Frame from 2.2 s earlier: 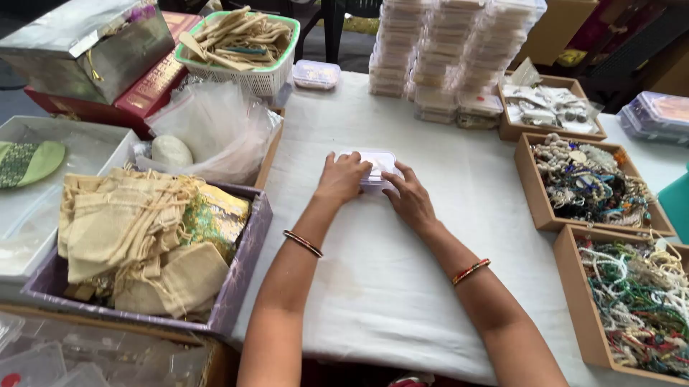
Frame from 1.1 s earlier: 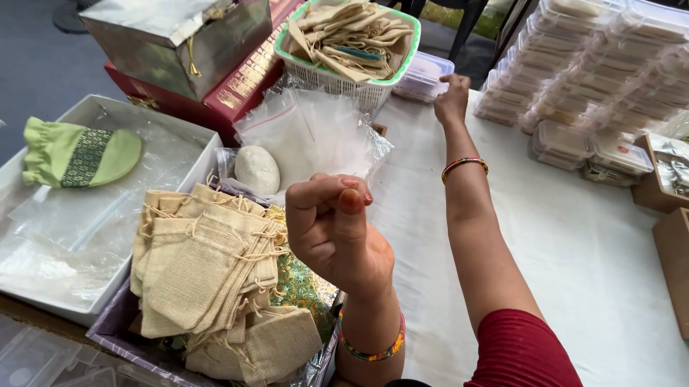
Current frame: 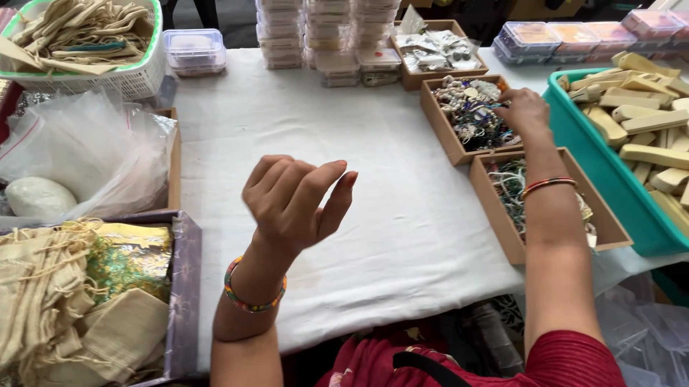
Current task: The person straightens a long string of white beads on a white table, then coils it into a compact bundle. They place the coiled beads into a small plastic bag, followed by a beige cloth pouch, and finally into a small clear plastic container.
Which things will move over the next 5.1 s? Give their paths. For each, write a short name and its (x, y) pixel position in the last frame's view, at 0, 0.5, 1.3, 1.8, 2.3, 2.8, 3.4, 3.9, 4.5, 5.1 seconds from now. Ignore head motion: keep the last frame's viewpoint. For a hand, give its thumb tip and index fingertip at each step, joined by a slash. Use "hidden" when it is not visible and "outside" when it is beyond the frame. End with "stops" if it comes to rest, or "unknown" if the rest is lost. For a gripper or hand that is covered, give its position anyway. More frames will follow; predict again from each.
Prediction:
long string of white beads: hidden hidden (490, 54) (343, 163) (339, 162) (330, 160) (303, 159) (311, 170) stops
left hand: (354, 170)/(340, 165) (326, 164)/(319, 160) (328, 172)/(322, 170) (268, 148)/(271, 149) (290, 168)/(292, 159) (237, 162)/(249, 162) (231, 176)/(223, 167) (226, 166)/(225, 160) (268, 163)/(240, 148) (299, 179)/(290, 167)
right hand: (491, 114)/(498, 102) (483, 117)/(471, 115) outside (392, 124)/(406, 111) (379, 157)/(384, 145) (410, 141)/(403, 144) (378, 164)/(372, 144) (386, 147)/(396, 131) (323, 160)/(328, 146) (343, 158)/(342, 156)

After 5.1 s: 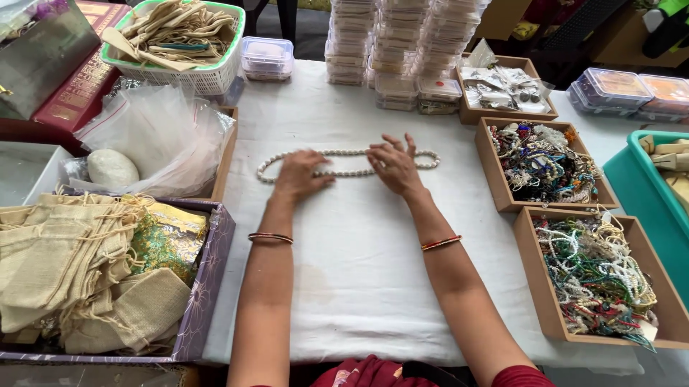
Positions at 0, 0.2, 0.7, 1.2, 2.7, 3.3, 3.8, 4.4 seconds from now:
long string of white beads: (348, 163) (353, 159) (346, 155) (331, 173) (345, 166) stops
left hand: (328, 171)/(321, 159) (301, 164)/(301, 165) (268, 159)/(264, 159) (281, 154)/(267, 139) (278, 148)/(259, 132) (279, 151)/(266, 125) (299, 159)/(277, 139) (284, 152)/(261, 140)
right hand: (376, 156)/(375, 153) (408, 149)/(413, 151) (415, 147)/(425, 154) (352, 168)/(358, 151) (413, 153)/(426, 136) (419, 154)/(421, 138) (404, 156)/(419, 144) (396, 158)/(410, 142)

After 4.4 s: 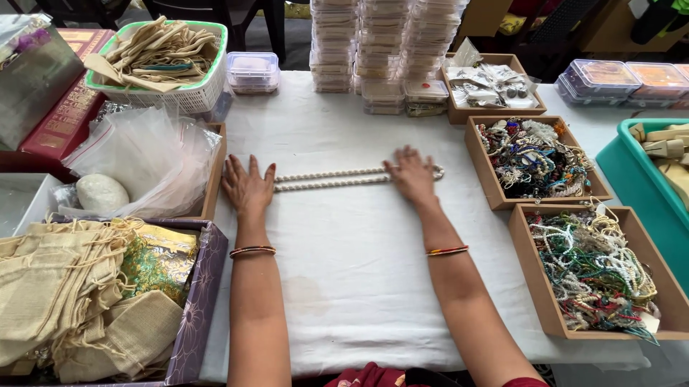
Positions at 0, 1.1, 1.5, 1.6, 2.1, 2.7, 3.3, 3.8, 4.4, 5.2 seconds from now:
left hand: (274, 165)/(251, 154) (251, 173)/(249, 172) (273, 164)/(264, 149) (272, 166)/(265, 156) (264, 173)/(266, 172) (274, 169)/(262, 154) (283, 170)/(276, 164) (292, 164)/(289, 164) (284, 170)/(277, 163) (302, 147)/(309, 138)
right hand: (386, 164)/(400, 147) (401, 161)/(413, 170) (366, 170)/(376, 151) (373, 170)/(387, 150) (389, 166)/(393, 158) (360, 172)/(365, 152) (348, 174)/(347, 169) (337, 166)/(340, 149) (396, 148)/(415, 126) (329, 171)/(335, 167)

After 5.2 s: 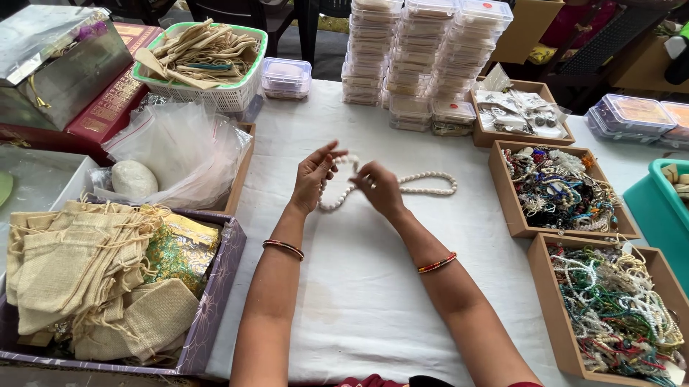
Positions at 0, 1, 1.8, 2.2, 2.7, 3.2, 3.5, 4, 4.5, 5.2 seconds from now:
long string of white beads: (371, 183) (369, 186) (351, 178) (352, 189) (336, 170) (352, 178) (353, 184) (358, 179) (346, 169) (345, 177)
left hand: (330, 154)/(337, 146) (344, 170)/(349, 171) (317, 154)/(350, 166) (345, 166)/(346, 187) (345, 165)/(340, 153) (351, 180)/(356, 175) (355, 190)/(360, 181) (349, 178)/(356, 174) (330, 163)/(341, 161) (343, 174)/(346, 174)
right hand: (353, 180)/(359, 176) (348, 186)/(350, 179) (361, 173)/(368, 169) (355, 178)/(358, 170) (349, 188)/(349, 174) (367, 168)/(372, 164) (368, 168)/(365, 167) (355, 176)/(364, 168) (359, 176)/(365, 169) (353, 181)/(351, 171)

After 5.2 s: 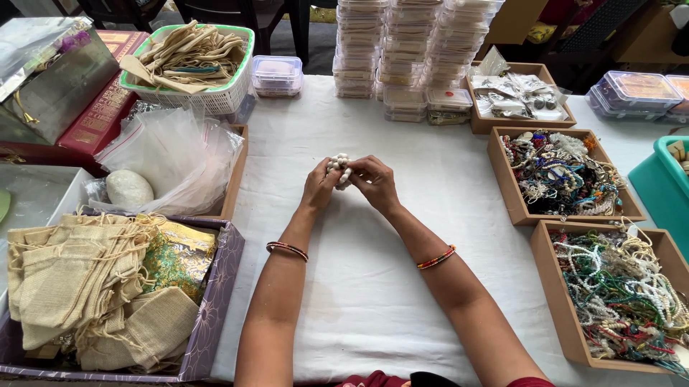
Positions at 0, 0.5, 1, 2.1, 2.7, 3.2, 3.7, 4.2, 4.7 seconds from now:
right hand: (348, 174)/(345, 164) (350, 173)/(352, 167) (335, 188)/(335, 182) (341, 174)/(344, 169) (350, 174)/(347, 155) (349, 170)/(348, 146) (351, 169)/(347, 152) (350, 171)/(346, 155) (350, 173)/(345, 160)

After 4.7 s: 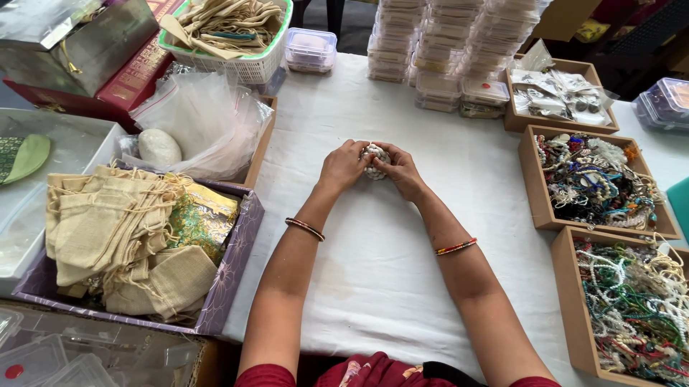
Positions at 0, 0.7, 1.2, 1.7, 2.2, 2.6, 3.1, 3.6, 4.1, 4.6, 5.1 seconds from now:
long string of white beads: (375, 161) (370, 163) (370, 162) (370, 161) (370, 161) (372, 159) (390, 144) (389, 144) (372, 159) (388, 161) hidden
small clear plastic bag: hidden hidden hidden hidden hidden (291, 81) (335, 137) (338, 136) (349, 132) (357, 140) (353, 137)
left hand: (372, 155)/(366, 146) (258, 113)/(214, 101) (240, 97)/(192, 89) (254, 109)/(206, 94) (246, 102)/(191, 95) (314, 108)/(324, 102) (361, 159)/(362, 143) (355, 154)/(359, 154) (361, 159)/(370, 133) (380, 169)/(391, 146) (368, 160)/(381, 144)
right hand: (374, 159)/(370, 145) (371, 160)/(369, 146) (372, 159)/(369, 145) (373, 159)/(370, 144) (373, 159)/(370, 144) (377, 155)/(373, 141) (398, 142)/(397, 125) (391, 145)/(395, 126) (372, 164)/(373, 142) (384, 156)/(396, 150) (368, 175)/(373, 152)

